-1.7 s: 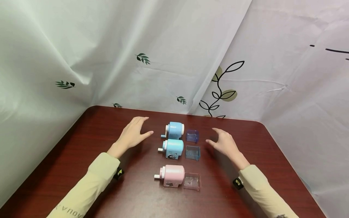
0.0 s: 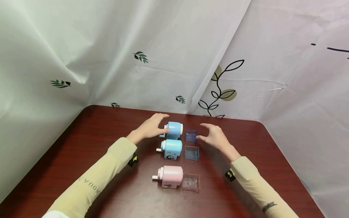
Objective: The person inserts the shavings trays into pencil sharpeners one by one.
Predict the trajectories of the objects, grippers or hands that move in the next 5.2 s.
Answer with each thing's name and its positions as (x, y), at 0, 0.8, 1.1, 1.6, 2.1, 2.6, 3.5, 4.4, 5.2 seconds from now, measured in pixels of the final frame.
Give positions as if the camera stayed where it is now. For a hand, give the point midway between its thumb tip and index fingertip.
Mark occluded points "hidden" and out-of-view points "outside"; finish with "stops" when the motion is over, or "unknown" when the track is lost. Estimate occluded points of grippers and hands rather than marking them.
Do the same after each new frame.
left hand: (167, 124) (173, 126) (175, 127) (176, 129) stops
right hand: (197, 132) (194, 135) (194, 135) (192, 137) (190, 136) (190, 136) (189, 137) (185, 137) (181, 136)

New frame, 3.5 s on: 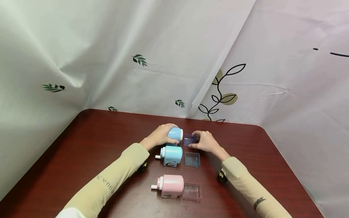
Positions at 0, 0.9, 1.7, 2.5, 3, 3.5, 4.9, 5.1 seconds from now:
dark blue translucent shavings tray: (190, 140) (187, 141) (185, 140) (184, 140) (183, 140) (182, 142) hidden hidden
right hand: (189, 142) (185, 142) (181, 142) (178, 141) (177, 141) (180, 142) (177, 142) (177, 142)

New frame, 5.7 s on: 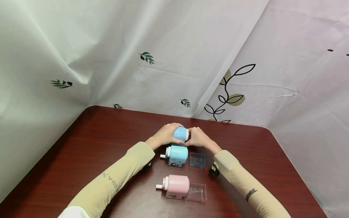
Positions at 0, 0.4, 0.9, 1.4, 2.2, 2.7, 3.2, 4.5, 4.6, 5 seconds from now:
left hand: (181, 136) (181, 136) (181, 136) (181, 136) (179, 131) (181, 139) (182, 146) (181, 156) stops
right hand: (181, 142) (181, 142) (180, 142) (182, 141) (189, 140) (193, 143) (194, 149) (196, 163) stops

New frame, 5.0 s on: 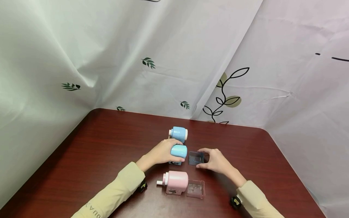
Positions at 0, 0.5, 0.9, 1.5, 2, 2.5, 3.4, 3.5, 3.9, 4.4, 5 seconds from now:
light blue translucent shavings tray: (196, 159) (197, 159) (197, 159) (196, 159) (196, 159) (194, 159) (192, 159) (192, 160) (190, 159) (189, 159) (187, 158)
right hand: (195, 161) (195, 161) (195, 161) (195, 161) (194, 161) (193, 161) (191, 161) (190, 161) (188, 161) (187, 160) (184, 160)

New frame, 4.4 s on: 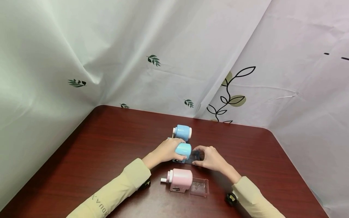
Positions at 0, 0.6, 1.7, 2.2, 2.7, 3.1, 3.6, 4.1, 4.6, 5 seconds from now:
right hand: (191, 159) (188, 158) (186, 157) (189, 158) (188, 158) (187, 158) (187, 158) (185, 157) (184, 158) (182, 157)

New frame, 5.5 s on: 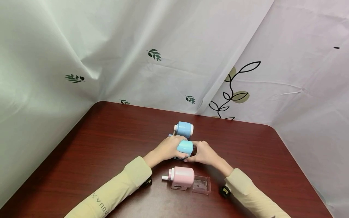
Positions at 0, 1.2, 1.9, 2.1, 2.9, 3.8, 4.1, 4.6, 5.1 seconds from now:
left hand: (186, 149) (185, 149) (187, 145) (188, 146) (190, 154) (188, 169) (188, 175) (189, 180) (188, 181)
right hand: (183, 155) (183, 155) (188, 152) (190, 150) (197, 153) (201, 166) (200, 172) (199, 181) (199, 188)

